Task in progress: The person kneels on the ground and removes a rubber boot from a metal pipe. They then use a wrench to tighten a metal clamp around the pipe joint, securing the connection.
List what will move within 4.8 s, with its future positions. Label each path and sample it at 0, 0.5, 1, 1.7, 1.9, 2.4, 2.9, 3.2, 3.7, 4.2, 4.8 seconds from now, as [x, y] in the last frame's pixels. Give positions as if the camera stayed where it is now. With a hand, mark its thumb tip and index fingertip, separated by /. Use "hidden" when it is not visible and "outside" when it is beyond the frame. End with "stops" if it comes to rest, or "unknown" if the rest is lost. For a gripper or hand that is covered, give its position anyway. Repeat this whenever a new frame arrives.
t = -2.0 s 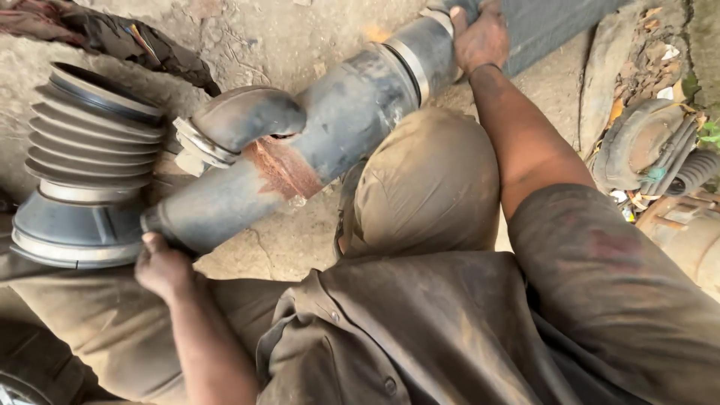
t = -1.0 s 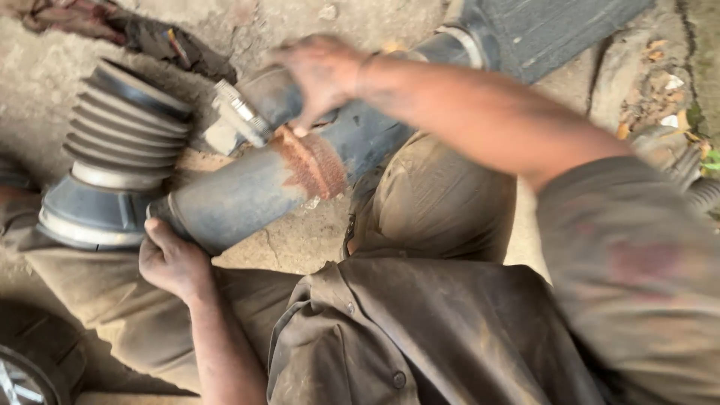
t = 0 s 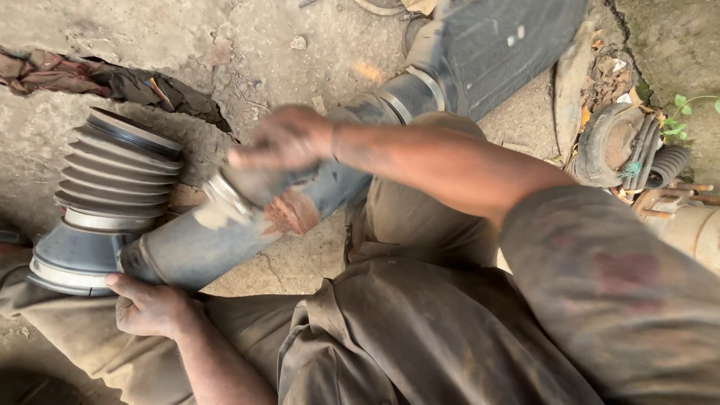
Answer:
grey metal pipe with rusty side elbow: [281, 205] [260, 200] [268, 197] [267, 198] [268, 198] [258, 189] [262, 187] [261, 186] [263, 182] stops
wide grey plastic intake duct: [506, 45] [506, 45] [506, 45] [594, 13] [586, 14] [598, 124] [597, 121] [599, 125] [613, 86] [613, 81] [611, 57]
left hand: [109, 278]/[153, 288] [80, 289]/[123, 272] [166, 263]/[158, 266] [279, 256]/[234, 226] [302, 250]/[271, 206] [281, 235]/[262, 203] [294, 250]/[272, 220] [295, 249]/[270, 222] [302, 245]/[269, 212] [313, 244]/[280, 222] [319, 239]/[285, 219]
right hand: [235, 162]/[279, 169] [292, 289]/[267, 233] [275, 279]/[261, 255] [443, 25]/[469, 13] [460, 47]/[479, 24] [513, 131]/[524, 129] [533, 127]/[532, 130] [535, 128]/[539, 130] [532, 81]/[535, 85] [537, 71]/[543, 72] [531, 54]/[538, 56]

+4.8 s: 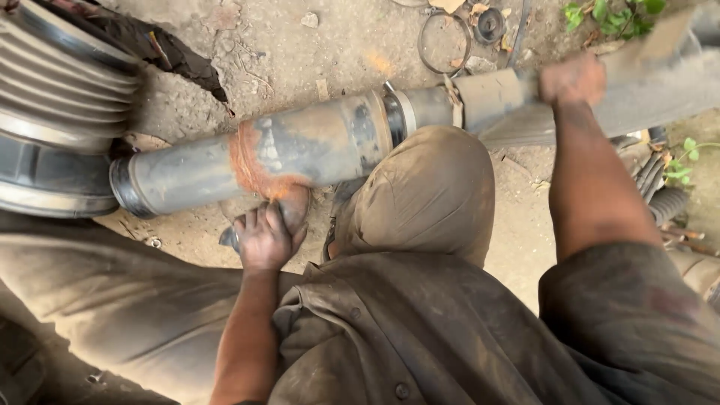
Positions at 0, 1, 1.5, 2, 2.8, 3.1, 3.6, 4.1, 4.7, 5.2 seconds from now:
grey metal pipe with rusty side elbow: [257, 158] [257, 156] [260, 178] [245, 193] [248, 187] [239, 185] [237, 162] [241, 153] [242, 152] [248, 157]
wide grey plastic intake duct: [630, 88] [619, 70] [623, 76] [632, 128] [622, 89] [605, 67] [575, 103] [568, 101] stops
metal band clamp: [405, 113] [405, 113] [405, 113] [405, 113] [405, 113] [405, 113] [405, 113] [409, 104] [392, 106] outside
left hand: [304, 225]/[272, 199] [307, 235]/[264, 199] [312, 255]/[274, 235] [297, 272]/[266, 254] [298, 265]/[262, 249] [296, 259]/[261, 242] [278, 218]/[238, 204] [281, 185]/[236, 184] [297, 182]/[253, 179] [310, 192]/[266, 178]
right hand: [550, 71]/[557, 74] [540, 34]/[551, 44] [534, 50]/[540, 57] [542, 104]/[556, 117] [529, 67]/[540, 77] [506, 44]/[524, 41] [428, 117]/[451, 110] [405, 111]/[404, 99] [412, 107]/[413, 101] [486, 1]/[493, 5]

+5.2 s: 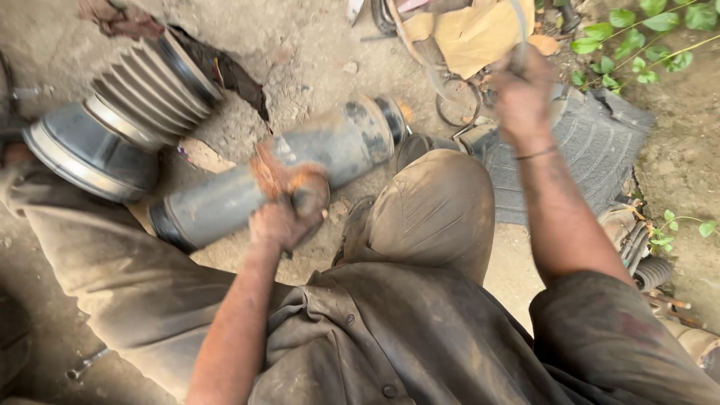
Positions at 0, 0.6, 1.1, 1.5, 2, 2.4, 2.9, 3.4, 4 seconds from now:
grey metal pipe with rusty side elbow: [277, 174] [263, 216] stops
metal band clamp: [464, 39] [217, 183] [166, 232] [222, 241] [234, 287] [202, 313] [225, 302] [234, 312] [246, 306]
left hand: [327, 214]/[286, 198] [166, 180]/[222, 161] [217, 195]/[248, 163] [251, 218]/[268, 228] [256, 210]/[258, 235] [141, 228]/[173, 230] [262, 231]/[270, 247] [279, 245]/[273, 258] [289, 262]/[281, 244]
right hand: [498, 73]/[504, 76] [295, 172]/[296, 165] [269, 208]/[270, 174] [285, 212]/[273, 189] [288, 250]/[294, 231] [316, 259]/[321, 247] [298, 247]/[299, 229] [299, 260]/[296, 241] [306, 257]/[296, 229]

